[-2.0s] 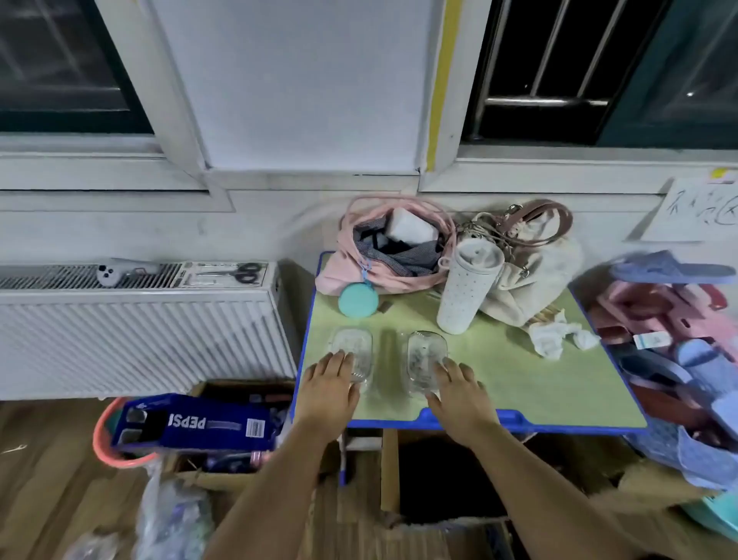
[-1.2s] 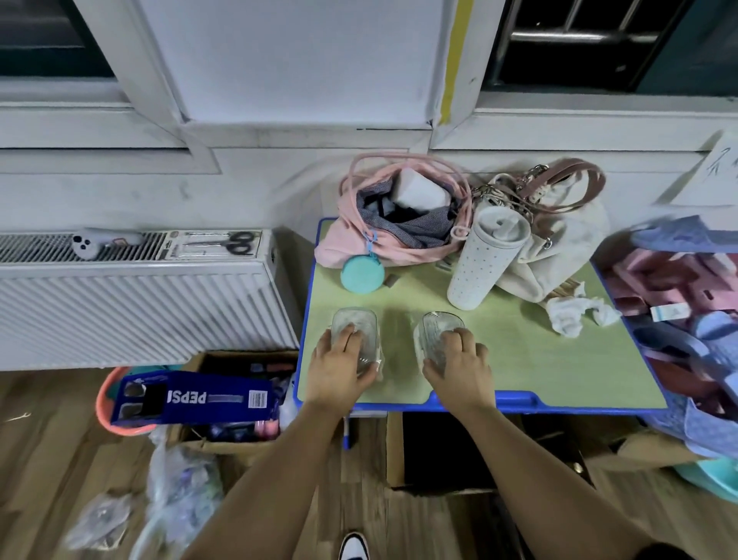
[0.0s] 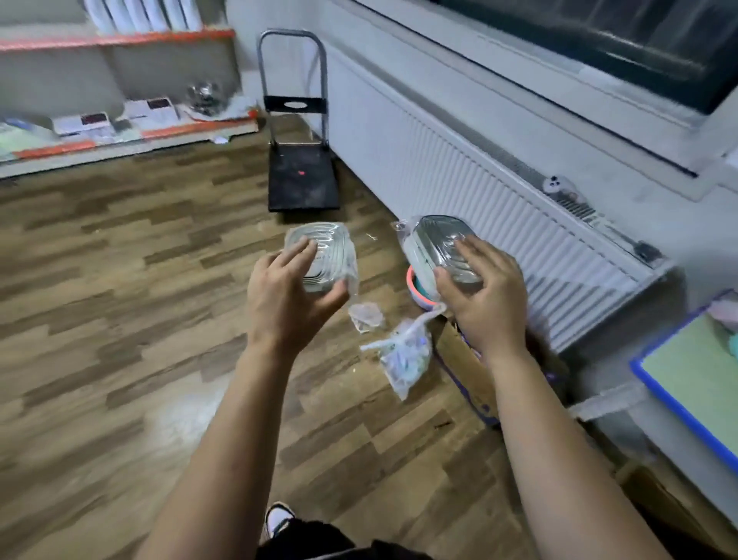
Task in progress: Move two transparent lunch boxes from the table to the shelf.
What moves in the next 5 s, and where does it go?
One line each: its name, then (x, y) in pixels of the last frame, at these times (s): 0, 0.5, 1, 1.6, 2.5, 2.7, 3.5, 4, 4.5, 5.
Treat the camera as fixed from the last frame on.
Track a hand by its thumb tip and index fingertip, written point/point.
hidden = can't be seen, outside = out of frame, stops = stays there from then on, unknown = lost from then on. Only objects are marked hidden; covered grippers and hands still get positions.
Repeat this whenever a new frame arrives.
transparent lunch box: (322, 255) (15, 223) outside outside outside outside outside outside outside outside
transparent lunch box: (443, 251) (140, 179) outside outside outside outside outside outside outside outside
left hand: (343, 280)/(315, 249) (37, 235)/(3, 222) outside outside outside outside outside outside outside outside
right hand: (441, 269)/(453, 245) (131, 189)/(155, 169) outside outside outside outside outside outside outside outside

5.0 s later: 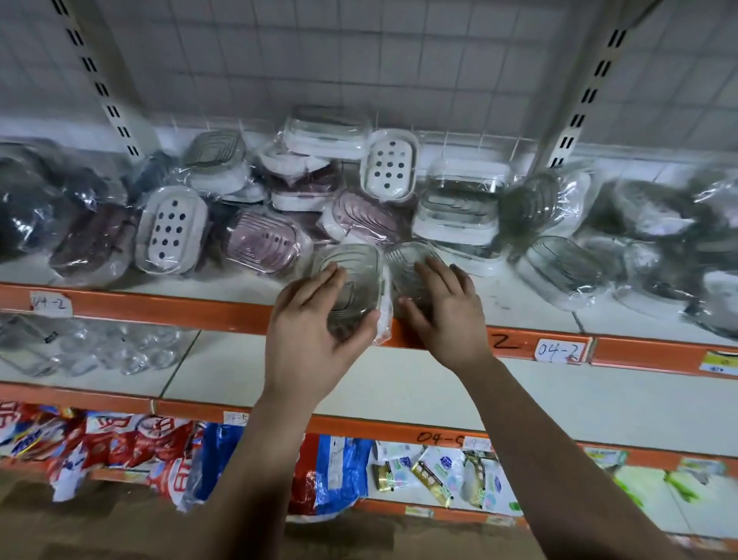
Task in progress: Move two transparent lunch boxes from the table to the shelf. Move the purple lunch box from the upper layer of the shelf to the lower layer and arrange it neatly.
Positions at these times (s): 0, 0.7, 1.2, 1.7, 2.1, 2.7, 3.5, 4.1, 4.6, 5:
transparent lunch box: (352, 286) (420, 252) (425, 253) (407, 254) stops
transparent lunch box: (414, 274) (424, 300) stops
purple lunch box: (95, 245) (95, 245) (95, 245) (95, 245) (95, 245) (92, 234) (22, 337) (182, 403) (226, 333) (231, 329)
purple lunch box: (266, 241) (266, 241) (266, 241) (266, 241) (253, 245) (247, 247) (223, 372) (261, 400) (262, 384) (258, 386)
left hand: (370, 309)/(340, 275) (443, 268)/(412, 243) (442, 260)/(418, 233) (261, 247)/(252, 226) (98, 247)/(104, 229) (96, 248)/(96, 234) (5, 366)/(9, 329) (178, 412)/(179, 398) (232, 346)/(225, 337) (219, 362)/(219, 344)
right hand: (401, 299)/(419, 265) (489, 308)/(484, 312) (500, 297)/(489, 286) (403, 233)/(397, 212) (252, 272)/(258, 242) (226, 259)/(257, 238) (210, 398)/(248, 367) (260, 404)/(270, 395) (260, 392)/(271, 380) (256, 404)/(273, 382)

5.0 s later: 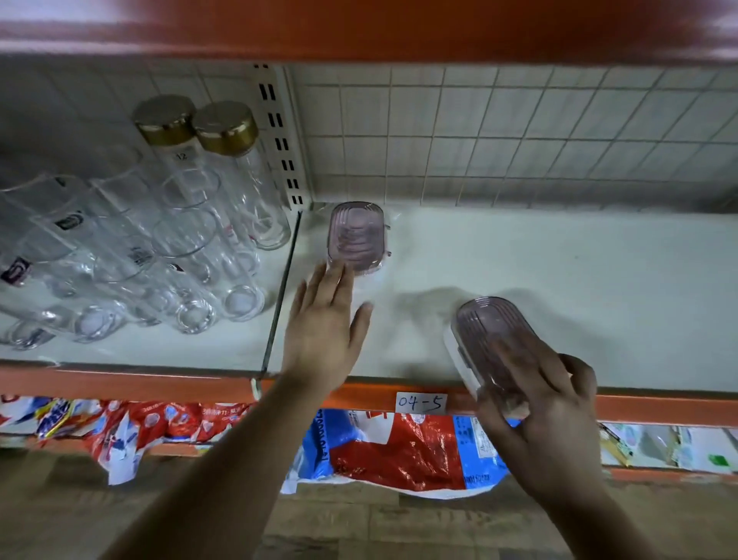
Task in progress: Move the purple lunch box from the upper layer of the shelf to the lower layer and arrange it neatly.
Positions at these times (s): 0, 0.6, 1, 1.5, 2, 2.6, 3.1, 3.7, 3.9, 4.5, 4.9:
purple lunch box: (494, 349) (433, 241) (431, 239) (459, 237) stops
left hand: (368, 302)/(347, 269) (348, 347)/(338, 311) (350, 344)/(335, 310) (431, 456)/(403, 385) unknown
right hand: (488, 385)/(495, 335) (420, 268)/(438, 246) (422, 290)/(439, 251) (585, 411)/(555, 348) unknown

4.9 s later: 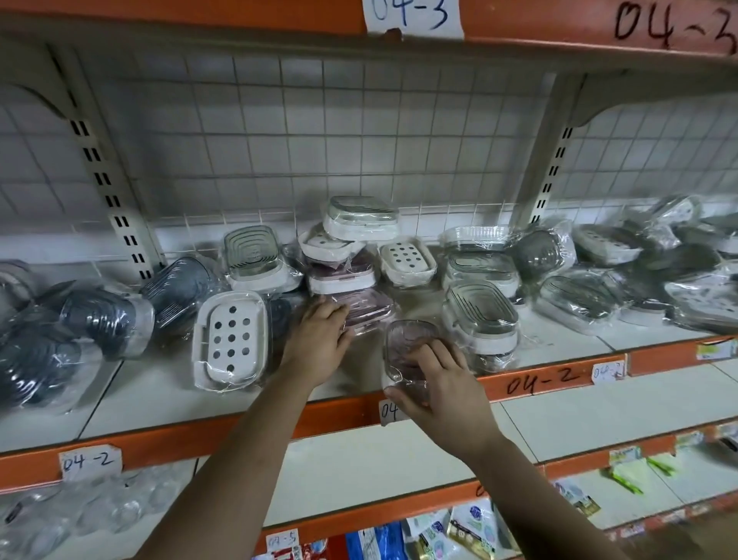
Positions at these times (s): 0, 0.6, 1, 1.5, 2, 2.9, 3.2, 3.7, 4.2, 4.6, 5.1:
purple lunch box: (412, 351) (412, 365) (425, 393) (432, 411) (401, 483) (388, 478) (357, 534) (313, 546) (302, 508) (283, 478) (287, 466)
purple lunch box: (362, 312) (351, 332) (349, 372) (334, 418) (287, 491) (231, 559) outside (231, 505) (236, 485) stops
left hand: (354, 326)/(348, 297) (359, 350)/(336, 321) (359, 393)/(327, 367) (344, 450)/(306, 414) (291, 532)/(263, 481) outside/(215, 541) outside/(210, 558) (249, 507)/(235, 491) (228, 497)/(221, 476) (225, 504)/(211, 485) (224, 505)/(214, 483)
right hand: (387, 388)/(407, 366) (400, 395)/(413, 367) (421, 437)/(426, 391) (428, 458)/(433, 409) (394, 542)/(405, 482) (372, 520)/(393, 479) outside/(362, 532) outside/(314, 534) (291, 526)/(306, 502) (269, 495)/(285, 473) (277, 505)/(289, 474)

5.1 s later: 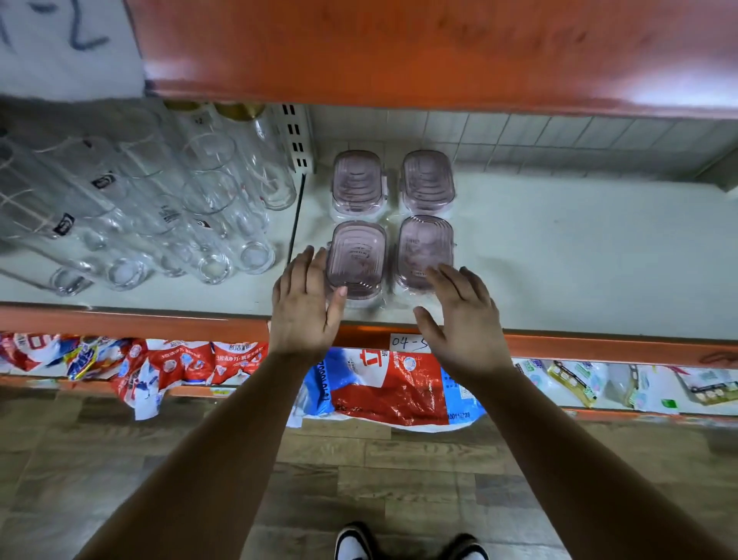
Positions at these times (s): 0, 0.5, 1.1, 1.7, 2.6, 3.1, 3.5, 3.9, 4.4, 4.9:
left hand: (340, 286)/(321, 256) (432, 344)/(416, 312) unknown
right hand: (419, 304)/(429, 269) (589, 347)/(572, 300) unknown

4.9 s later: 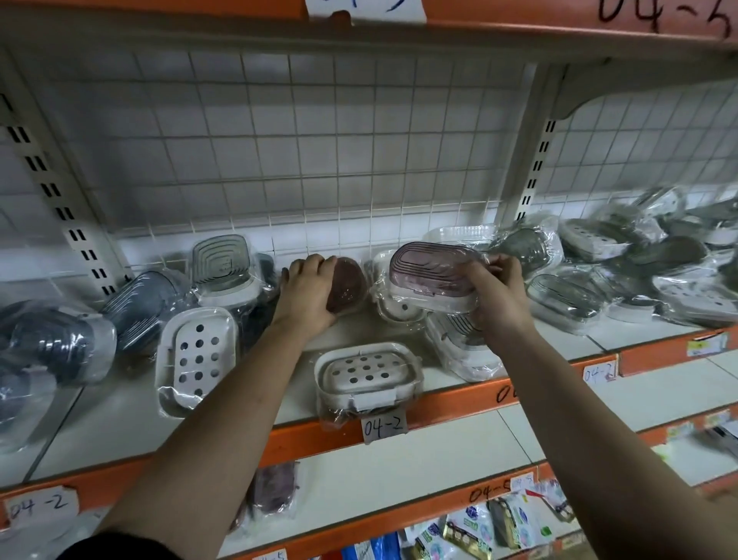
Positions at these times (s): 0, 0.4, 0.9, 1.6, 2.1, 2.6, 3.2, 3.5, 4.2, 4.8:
purple lunch box: (435, 277) (446, 288) (415, 375) outside outside (296, 520) (280, 478) (275, 469) (264, 478) (264, 478)
purple lunch box: (341, 284) (347, 269) (279, 379) outside outside (221, 483) (214, 488) (215, 487) (209, 492) hidden
left hand: (339, 318)/(331, 257) (361, 298)/(320, 240) (316, 402)/(239, 351) outside outside (243, 479)/(211, 468) (237, 499)/(209, 474) (238, 500)/(209, 475) (227, 517)/(211, 497) (235, 520)/(225, 527)
right hand: (461, 262)/(479, 259) (479, 277)/(489, 275) (448, 368)/(447, 332) outside/(341, 553) (302, 548)/(309, 541) (317, 515)/(325, 513) (298, 475)/(299, 491) (281, 470)/(308, 455) (288, 490)/(292, 474) (313, 515)/(329, 520)

